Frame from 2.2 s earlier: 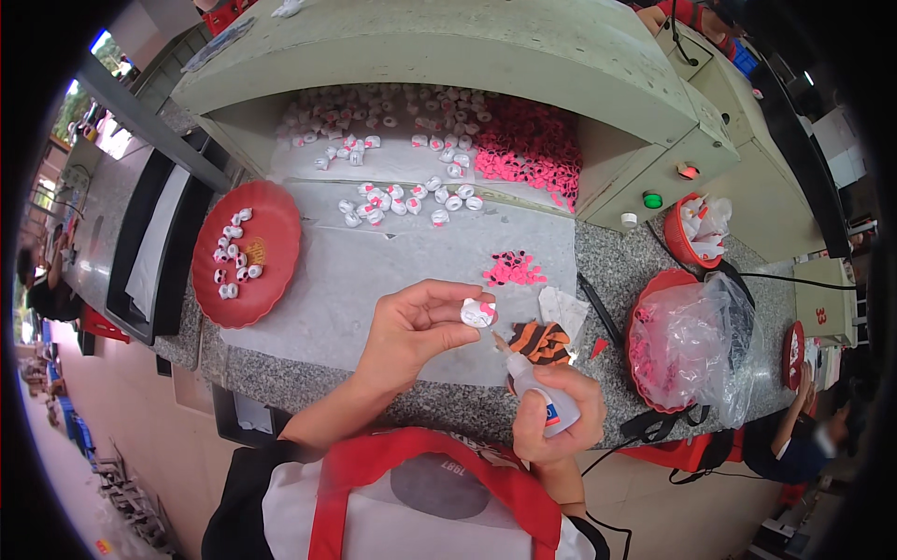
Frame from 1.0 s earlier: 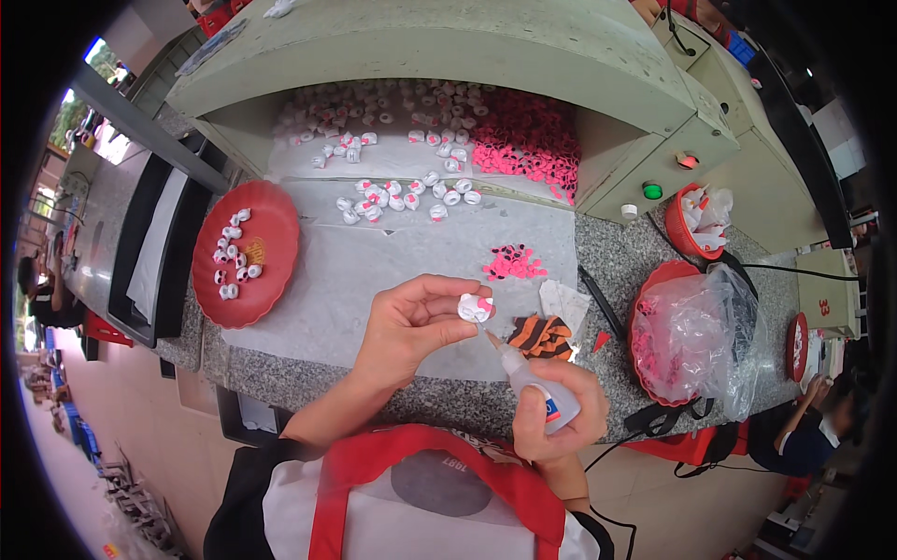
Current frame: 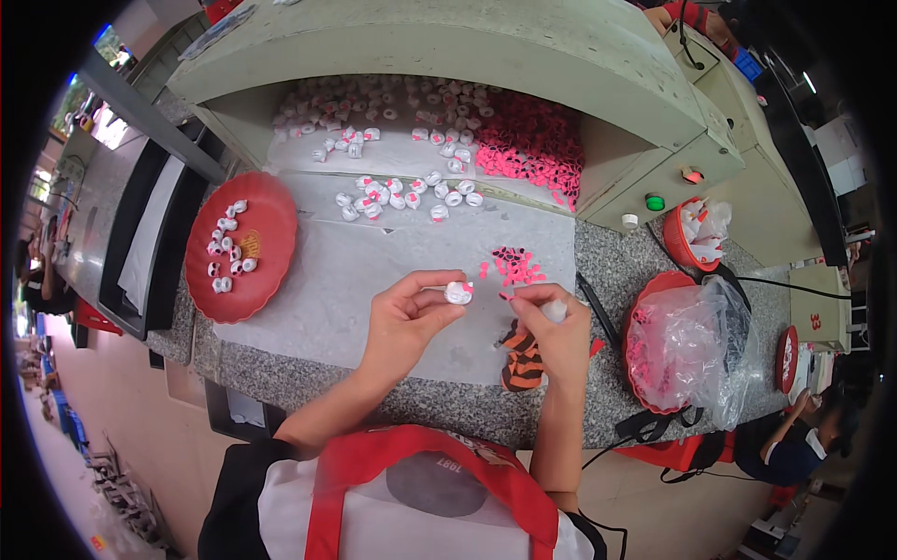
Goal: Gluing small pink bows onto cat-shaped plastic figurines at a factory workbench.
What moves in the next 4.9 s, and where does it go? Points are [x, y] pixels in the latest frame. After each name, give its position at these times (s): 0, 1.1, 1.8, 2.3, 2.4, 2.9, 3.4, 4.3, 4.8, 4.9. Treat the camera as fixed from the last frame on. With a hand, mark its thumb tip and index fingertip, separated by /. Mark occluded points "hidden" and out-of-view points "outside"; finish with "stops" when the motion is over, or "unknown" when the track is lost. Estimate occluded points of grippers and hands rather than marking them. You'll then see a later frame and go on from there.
clear glue bottle: [555, 311] [531, 339] [527, 343] [539, 350] [540, 347] [500, 318] [531, 326] [545, 391] [541, 400] [547, 399]
white cat figurine: [458, 293] [476, 320] [474, 319] [486, 345] [486, 344] [249, 247] [250, 258] stops
white cat figurine: [439, 211] [439, 211] [439, 211] [439, 211] [439, 211] [439, 211] [451, 252] [477, 310] stops
small pink bow: [506, 297] [485, 322] [482, 317] hidden hidden hidden hidden hidden hidden hidden
left hand: [459, 310]/[457, 275] [467, 330]/[478, 299] [465, 326]/[476, 299] [475, 357]/[480, 315] [474, 356]/[477, 319] [260, 250]/[253, 234] [461, 262]/[469, 232] [476, 327]/[471, 290] stops
right hand: [516, 302]/[519, 294] [485, 332]/[495, 313] [484, 328]/[492, 318] [491, 352]/[504, 328] [493, 350]/[505, 331] [462, 314]/[470, 304] [512, 331]/[535, 304] [526, 388]/[547, 363] [520, 393]/[543, 370] [524, 394]/[544, 374]

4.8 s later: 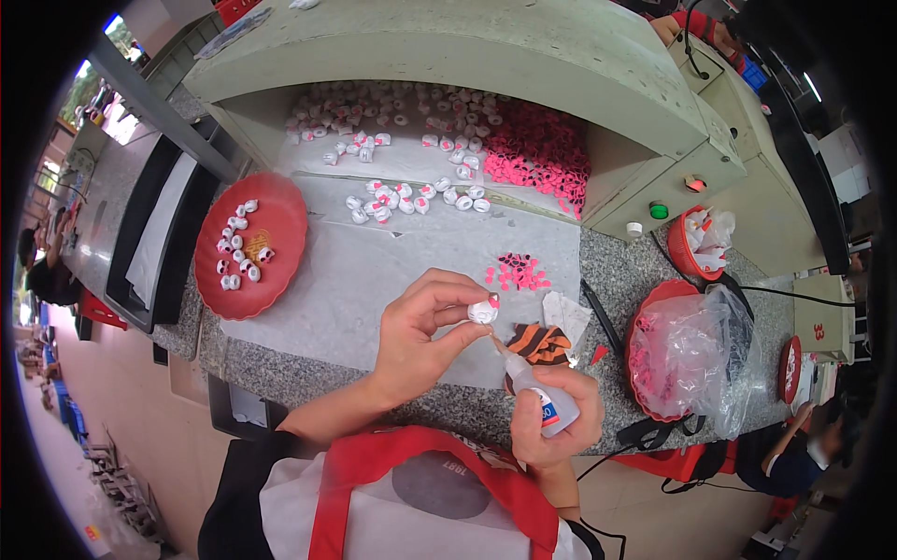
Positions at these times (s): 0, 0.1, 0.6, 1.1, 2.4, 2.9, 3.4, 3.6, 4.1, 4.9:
clear glue bottle: [544, 399] [549, 399] [552, 402] [557, 401] [522, 286] [546, 351] [537, 353] [539, 353] [534, 350] [542, 349]
white cat figurine: [482, 311] [484, 312] [486, 313] [487, 313] [447, 296] [469, 306] [474, 316] [475, 316] [479, 316] [482, 339]
left hand: [480, 326]/[480, 294] [481, 329]/[481, 295] [481, 332]/[479, 293] [480, 336]/[479, 295] [451, 313]/[445, 280] [471, 323]/[471, 292] [473, 331]/[475, 301] [468, 334]/[474, 303] [471, 326]/[484, 303] [473, 348]/[473, 315]
right hand: [523, 392]/[546, 370] [527, 393]/[547, 374] [528, 400]/[551, 376] [534, 394]/[559, 371] [513, 295]/[528, 287] [497, 328]/[498, 318] [492, 327]/[502, 322] [493, 328]/[503, 316] [490, 332]/[499, 318] [490, 349]/[502, 322]

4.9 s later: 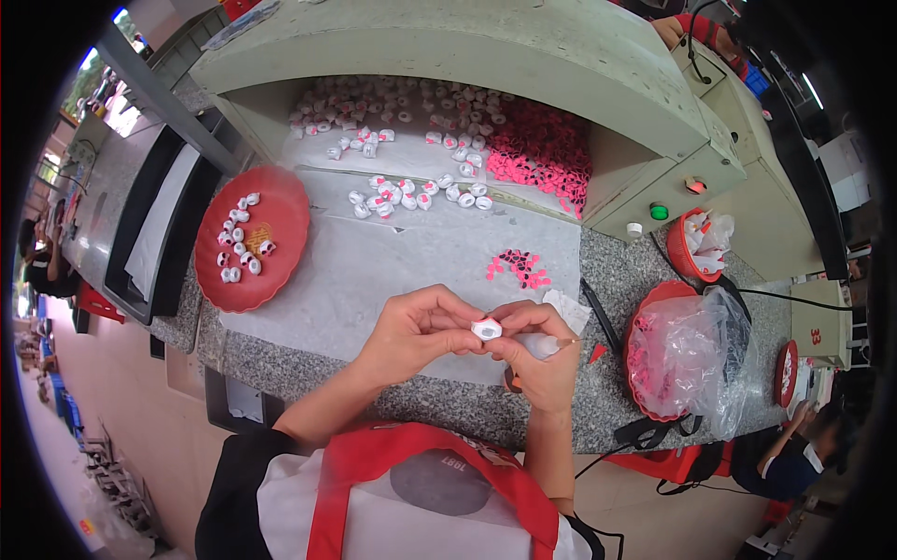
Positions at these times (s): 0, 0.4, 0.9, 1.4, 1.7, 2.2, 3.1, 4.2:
clear glue bottle: [542, 344] [523, 333] [484, 314] [536, 325] [560, 377] [542, 377] [545, 386] [564, 315]
white cat figurine: [486, 329] [471, 314] [277, 231] [262, 209] stops
white cat figurine: hidden hidden hidden [461, 268] [483, 291] [481, 296] [484, 296] [458, 288]
left hand: [474, 342]/[475, 310] [460, 326]/[460, 302] [299, 225]/[293, 209] [458, 275]/[467, 240] [478, 308]/[483, 264] [478, 315]/[479, 273] [478, 317]/[482, 278] [457, 308]/[461, 274]
right hand: [491, 343]/[503, 316] [472, 329]/[479, 306] [444, 308]/[452, 297] [518, 331]/[543, 306] [557, 377]/[580, 348] [524, 371]/[542, 351] [526, 377]/[543, 360] [559, 315]/[558, 307]

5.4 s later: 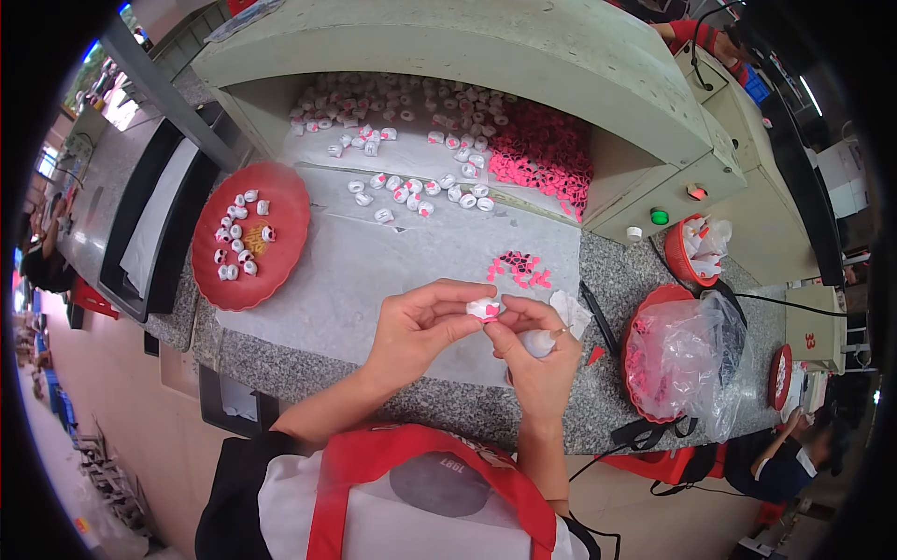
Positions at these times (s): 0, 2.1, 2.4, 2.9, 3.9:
clear glue bottle: [538, 342] [471, 315] [482, 324] [573, 362] [540, 390]
white cat figurine: [484, 308] [290, 227] [245, 242] stops
white cat figurine: [384, 216] [384, 216] [409, 231] [492, 285] [484, 303]
left hand: [471, 324]/[483, 292] [311, 242]/[305, 222] [383, 222]/[383, 204] [472, 284]/[498, 266] [473, 323]/[484, 285]
right hand: [497, 321]/[507, 307] [436, 309]/[443, 297] [449, 323]/[466, 296] [570, 362]/[586, 334] [522, 383]/[542, 364]

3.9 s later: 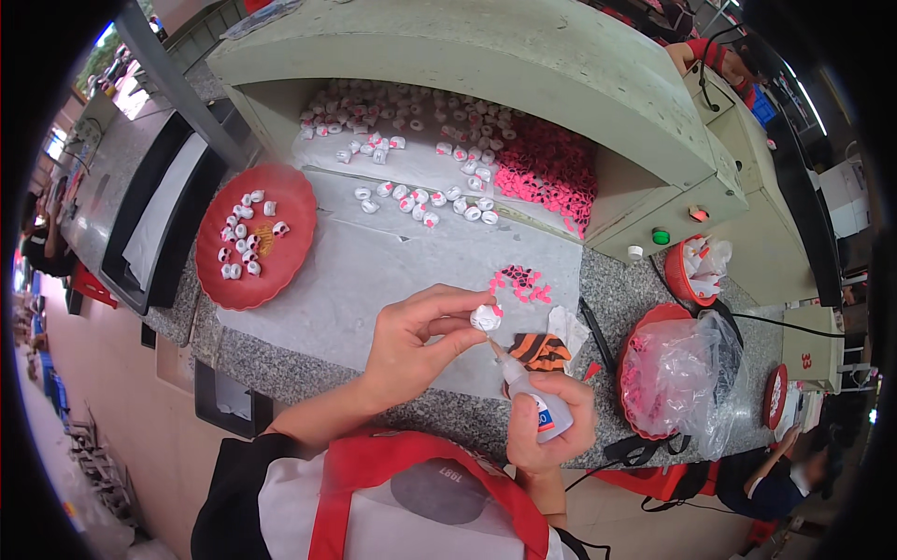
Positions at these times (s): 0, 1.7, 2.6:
clear glue bottle: [537, 403] [545, 406] [552, 363]
right hand: [519, 396]/[539, 378] [529, 399]/[548, 379] [520, 339]/[523, 332]

